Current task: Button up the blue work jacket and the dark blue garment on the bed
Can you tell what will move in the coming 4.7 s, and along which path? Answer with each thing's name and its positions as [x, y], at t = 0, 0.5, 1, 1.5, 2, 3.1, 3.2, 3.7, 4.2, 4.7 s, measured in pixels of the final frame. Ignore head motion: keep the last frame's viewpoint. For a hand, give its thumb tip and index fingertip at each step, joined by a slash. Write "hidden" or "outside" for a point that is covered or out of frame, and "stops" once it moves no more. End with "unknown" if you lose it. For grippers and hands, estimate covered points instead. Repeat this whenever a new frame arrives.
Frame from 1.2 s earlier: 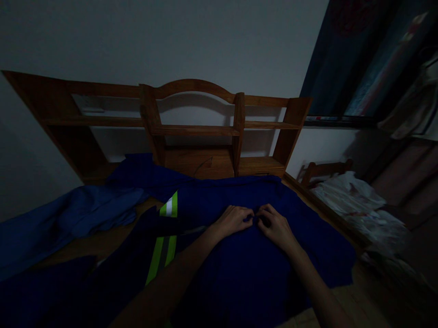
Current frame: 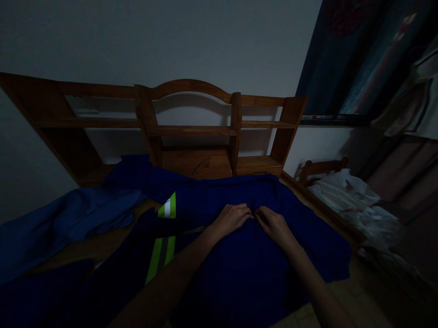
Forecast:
left hand: [252, 216]/[252, 216] [251, 216]/[254, 216] [249, 210]/[252, 210] [236, 197]/[238, 197] [244, 208]/[252, 204] [261, 224]/[259, 224] [260, 223]/[260, 223] [262, 225]/[259, 223] [256, 221]/[261, 219] [260, 223]/[261, 217]
right hand: [259, 216]/[256, 217] [259, 216]/[256, 217] [259, 214]/[257, 215] [267, 211]/[265, 202] [258, 229]/[252, 223] [298, 229]/[297, 228] [301, 223]/[300, 222] [291, 227]/[292, 222] [291, 231]/[284, 226] [305, 221]/[298, 219]

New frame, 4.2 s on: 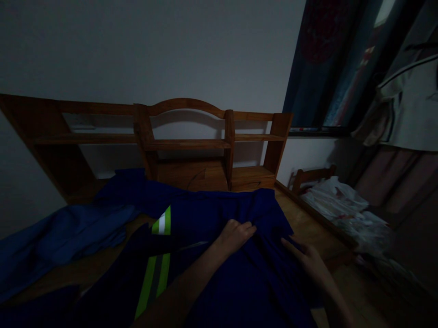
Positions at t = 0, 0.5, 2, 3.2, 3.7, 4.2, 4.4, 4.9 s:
left hand: [252, 233]/[257, 230] [256, 234]/[256, 228] [254, 238]/[258, 239] [247, 238]/[261, 233] [251, 235]/[261, 234] [251, 233]/[261, 233] [253, 232]/[260, 228] [260, 228]/[257, 213]
right hand: [285, 241]/[280, 237] [298, 230]/[292, 228] [295, 232]/[291, 229] [295, 233]/[290, 230] [295, 234]/[291, 231] [295, 233]/[291, 231] [295, 233]/[291, 231] [265, 222]/[263, 218]

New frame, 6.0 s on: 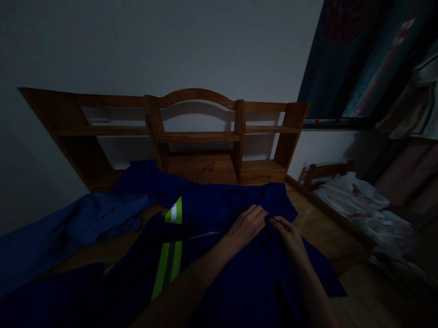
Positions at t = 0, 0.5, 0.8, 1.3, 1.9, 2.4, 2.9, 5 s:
left hand: [265, 220]/[270, 217] [264, 220]/[269, 217] [265, 217]/[269, 214] [264, 219]/[268, 219] [265, 221]/[271, 217] [260, 212]/[265, 209] [229, 196]/[218, 188] unknown
right hand: [272, 221]/[271, 219] [273, 220]/[270, 219] [276, 219]/[273, 216] [277, 219]/[274, 217] [277, 219]/[273, 216] [277, 219]/[273, 217] [283, 217]/[280, 216] unknown

